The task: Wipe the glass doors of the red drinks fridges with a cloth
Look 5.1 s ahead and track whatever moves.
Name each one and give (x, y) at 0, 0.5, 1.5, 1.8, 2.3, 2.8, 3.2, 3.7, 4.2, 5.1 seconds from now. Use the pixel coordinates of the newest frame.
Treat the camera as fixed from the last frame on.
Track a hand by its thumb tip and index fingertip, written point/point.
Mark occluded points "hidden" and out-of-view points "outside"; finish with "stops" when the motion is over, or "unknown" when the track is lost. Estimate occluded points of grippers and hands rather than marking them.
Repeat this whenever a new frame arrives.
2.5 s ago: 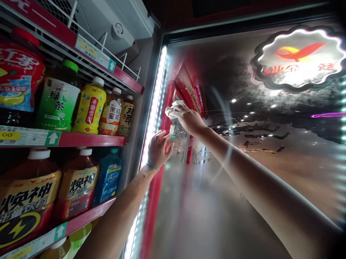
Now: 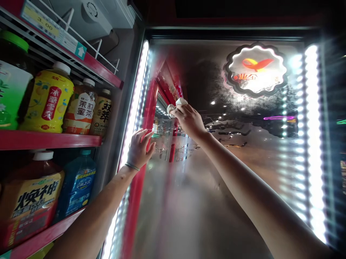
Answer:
white cloth: (177, 106) (190, 113) (189, 109) (187, 111) (189, 113) (188, 111) (190, 112) (185, 111) (192, 117) (210, 120)
left hand: (153, 142)/(154, 132) (153, 143)/(154, 132) (153, 143)/(154, 132) (153, 143)/(154, 132) (153, 143)/(154, 132) (153, 142)/(154, 132) (153, 142)/(154, 132) (153, 142)/(154, 132) (155, 141)/(156, 131) (197, 134)/(202, 126)
right hand: (180, 113)/(170, 112) (190, 117)/(185, 113) (190, 114)/(185, 112) (189, 115)/(185, 113) (189, 115)/(185, 114) (187, 114)/(184, 113) (189, 115)/(185, 113) (187, 114)/(184, 113) (192, 119)/(188, 117) (210, 121)/(208, 119)

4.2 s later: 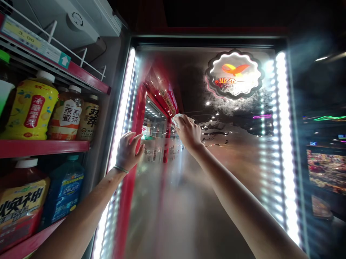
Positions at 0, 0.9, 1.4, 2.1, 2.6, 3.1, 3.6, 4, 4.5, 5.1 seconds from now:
white cloth: (178, 119) (194, 122) (203, 119) (210, 122) (224, 121) (231, 122) (240, 129) (252, 127) (265, 134) (277, 140)
left hand: (143, 144)/(144, 134) (183, 135)/(187, 128) (182, 137)/(188, 129) (186, 136)/(190, 129) (198, 141)/(203, 134) (207, 145)/(212, 136) (214, 147)/(218, 139) (218, 149)/(224, 139) (224, 151)/(231, 142) (227, 155)/(233, 145)
right hand: (178, 121)/(174, 120) (195, 123)/(193, 121) (198, 124)/(197, 122) (208, 124)/(205, 124) (218, 128)/(215, 125) (226, 132)/(223, 128) (236, 136)/(232, 132) (244, 138)/(242, 131) (262, 142)/(254, 135) (271, 146)/(262, 135)

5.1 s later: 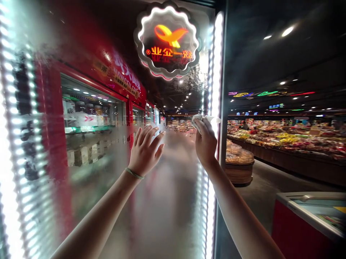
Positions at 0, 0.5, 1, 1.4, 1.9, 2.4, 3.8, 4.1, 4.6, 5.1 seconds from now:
white cloth: (205, 122) (205, 126) (199, 122) (201, 123) (182, 126) (182, 120) (168, 120) (162, 121) (144, 118) (141, 118)
right hand: (201, 128)/(195, 118) (201, 133)/(195, 122) (196, 134)/(189, 123) (195, 133)/(188, 121) (183, 134)/(175, 123) (173, 130)/(164, 120) (161, 130)/(150, 119) (156, 130)/(143, 120) (144, 129)/(131, 120) (136, 129)/(123, 120)

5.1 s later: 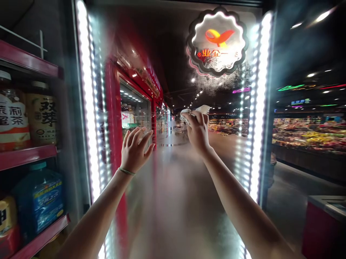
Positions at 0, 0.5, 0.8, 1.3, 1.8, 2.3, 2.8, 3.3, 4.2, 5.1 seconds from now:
white cloth: (194, 113) (188, 113) (193, 109) (180, 114) (161, 114) (156, 108) (151, 113) (142, 116) (132, 115) (118, 104)
left hand: (152, 144)/(153, 132) (144, 142)/(144, 130) (141, 142)/(141, 131) (133, 143)/(134, 133) (128, 143)/(127, 131) (128, 143)/(127, 132) (128, 143)/(125, 134) (127, 144)/(124, 136) (123, 152)/(121, 141) (122, 154)/(121, 143)
right hand: (187, 123)/(177, 116) (184, 123)/(174, 115) (184, 120)/(175, 110) (178, 122)/(168, 113) (164, 120)/(150, 114) (156, 119)/(144, 113) (152, 121)/(138, 117) (148, 120)/(133, 116) (139, 118)/(125, 115) (121, 118)/(103, 116)

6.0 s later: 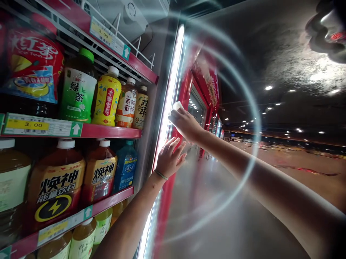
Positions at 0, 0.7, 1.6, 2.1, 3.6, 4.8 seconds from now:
white cloth: (176, 109) (179, 109) (178, 117) (190, 116) (208, 121) (218, 130)
left hand: (183, 153)/(187, 142) (182, 155)/(186, 143) (182, 156)/(186, 145) (182, 156)/(185, 145) (181, 155)/(190, 148) (193, 158)/(207, 149)
right hand: (180, 117)/(168, 117) (178, 122)/(168, 123) (181, 126)/(170, 127) (190, 127)/(180, 126) (203, 134)/(193, 133) (215, 138)/(202, 136)

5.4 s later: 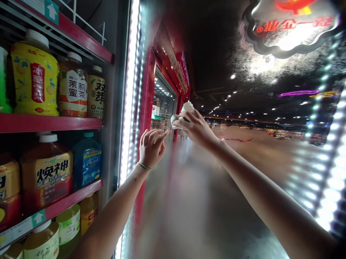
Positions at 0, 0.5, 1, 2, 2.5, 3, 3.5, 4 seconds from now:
white cloth: (182, 114) (189, 110) (203, 108) (208, 109) (205, 114) (209, 108) (204, 115) (213, 111)
left hand: (160, 141)/(168, 133) (167, 138)/(174, 130) (172, 137)/(179, 130) (172, 139)/(180, 130) (172, 139)/(180, 129) (172, 139)/(181, 129) (173, 139)/(181, 130) (175, 140)/(181, 130)
right hand: (181, 122)/(172, 122) (191, 120)/(179, 120) (198, 121)/(187, 122) (203, 121)/(194, 122) (203, 123)/(194, 125) (204, 121)/(195, 123) (203, 125)/(193, 127) (210, 124)/(201, 125)

